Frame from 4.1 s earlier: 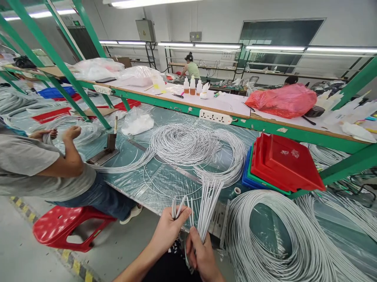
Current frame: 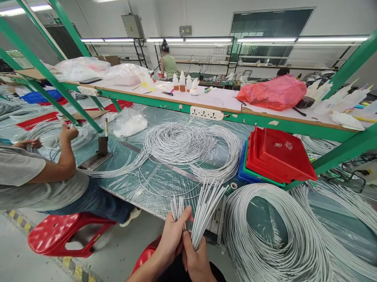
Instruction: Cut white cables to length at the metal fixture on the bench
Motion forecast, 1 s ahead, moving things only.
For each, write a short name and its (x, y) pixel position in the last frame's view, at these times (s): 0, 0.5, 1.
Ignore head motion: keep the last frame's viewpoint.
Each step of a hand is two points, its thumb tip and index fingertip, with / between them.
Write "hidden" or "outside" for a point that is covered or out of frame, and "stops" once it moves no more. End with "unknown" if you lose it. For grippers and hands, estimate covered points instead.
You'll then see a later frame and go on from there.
small bunch of white cables: (177, 215) (176, 218) (170, 221)
left hand: (190, 205)/(189, 221) (186, 207)/(187, 227) (175, 202)/(176, 226)

